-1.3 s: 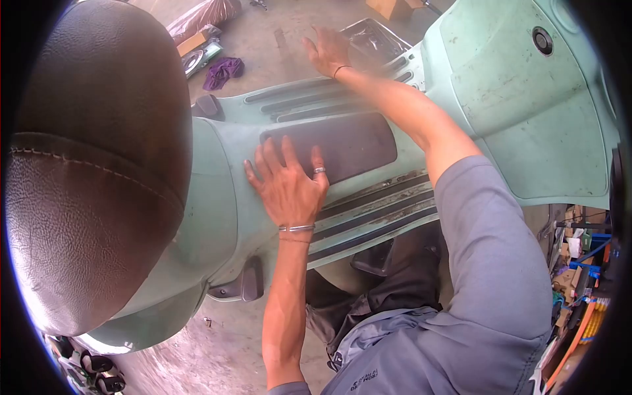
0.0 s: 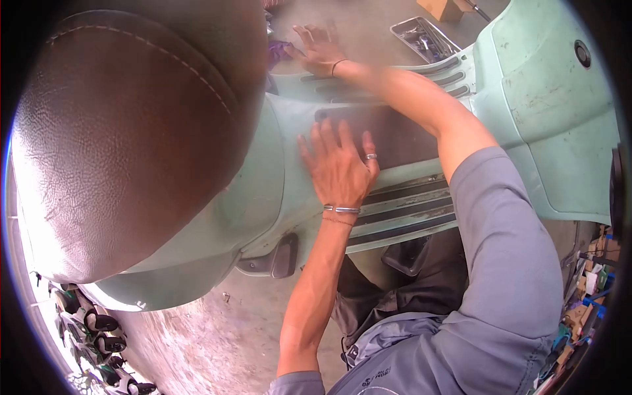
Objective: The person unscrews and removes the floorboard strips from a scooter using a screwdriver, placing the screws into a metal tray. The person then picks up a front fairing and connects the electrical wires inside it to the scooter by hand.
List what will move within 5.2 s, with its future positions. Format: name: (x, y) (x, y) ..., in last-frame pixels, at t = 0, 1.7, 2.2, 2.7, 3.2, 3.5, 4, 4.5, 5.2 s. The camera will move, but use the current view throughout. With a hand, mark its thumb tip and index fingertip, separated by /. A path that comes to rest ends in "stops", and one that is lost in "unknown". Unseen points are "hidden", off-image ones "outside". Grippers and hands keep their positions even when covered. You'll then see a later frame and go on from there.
left hand: (364, 138)/(341, 124) (364, 136)/(336, 125) (363, 133)/(335, 129) (363, 130)/(334, 122) (363, 132)/(333, 126) (363, 132)/(335, 125) (370, 133)/(338, 123) (358, 129)/(319, 116) (328, 124)/(291, 100)
right hand: (284, 52)/(294, 24) (380, 48)/(380, 37) (431, 72)/(437, 73) (435, 74)/(440, 73) (449, 77)/(453, 70) (456, 72)/(460, 61) (389, 93)/(393, 76) (492, 290)/(499, 283) (498, 342)/(498, 339)

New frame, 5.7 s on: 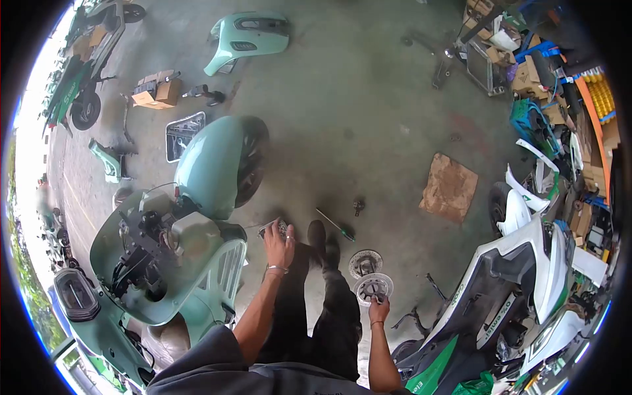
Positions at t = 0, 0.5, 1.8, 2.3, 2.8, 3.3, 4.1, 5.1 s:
mint green scooter front fairing: (247, 37) (247, 37) (230, 27) (101, 41) (52, 99) (98, 109) (107, 65) (112, 68)
left hand: (290, 229)/(276, 220) (233, 142)/(238, 153) (225, 66)/(239, 76) (174, 109)/(200, 100) (35, 227)/(29, 195) unknown
right hand: (373, 296)/(379, 295) (348, 140)/(357, 139) (228, 9)/(226, 8) unknown

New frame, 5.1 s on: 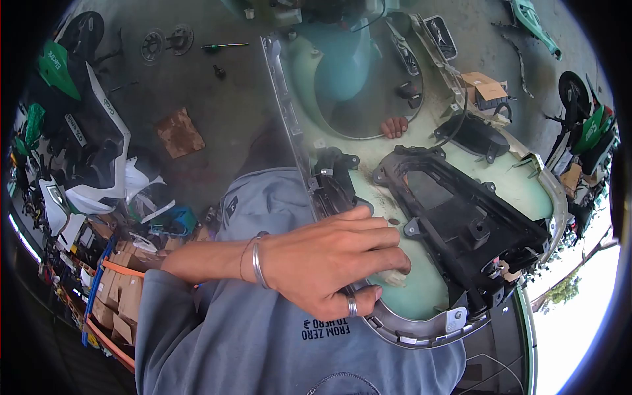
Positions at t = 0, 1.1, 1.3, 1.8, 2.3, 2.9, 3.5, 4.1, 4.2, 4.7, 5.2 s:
mint green scooter front fairing: (420, 193) (324, 51) (330, 60) (299, 46) (284, 51) (302, 46) (302, 45) (297, 51) (298, 49) (287, 37) (298, 43)
left hand: (363, 291)/(405, 269) (179, 48)/(200, 33) (184, 26)/(206, 24) (197, 28)/(216, 28) (200, 31)/(219, 29) (218, 16)/(232, 13) (221, 15)/(233, 12) (221, 17)/(235, 15) (222, 17)/(233, 20) (214, 10)/(226, 13) (223, 16)/(235, 17)
right hand: (419, 143)/(409, 130) (384, 69)/(362, 65) (399, 69)/(386, 71) outside outside outside outside/(244, 4) outside outside outside outside/(235, 0)

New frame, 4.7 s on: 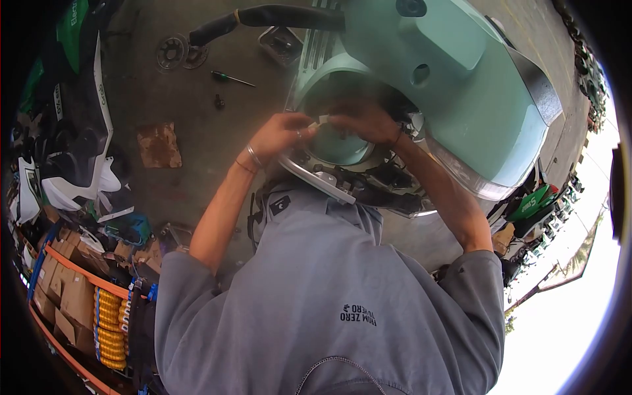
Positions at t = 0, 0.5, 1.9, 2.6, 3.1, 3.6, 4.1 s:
mint green scooter front fairing: (360, 188) (361, 188) (360, 190) (390, 193) (427, 207) (363, 165) (387, 171)
left hand: (315, 130)/(315, 129) (315, 134)/(316, 131) (318, 131)/(316, 140) (314, 107)/(301, 100) (393, 180)/(387, 171) (363, 169)/(370, 151) (409, 143)/(408, 133)
right hand: (331, 124)/(327, 117) (331, 131)/(327, 124) (343, 144)/(336, 121) (433, 211)/(430, 187) (435, 217)/(438, 192) (426, 142)/(419, 131) (402, 148)/(399, 138)

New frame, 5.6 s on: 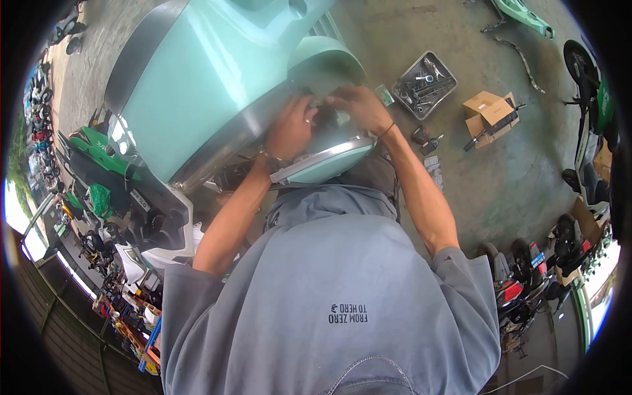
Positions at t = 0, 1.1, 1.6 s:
mint green scooter front fairing: (291, 170) (299, 173) (304, 173)

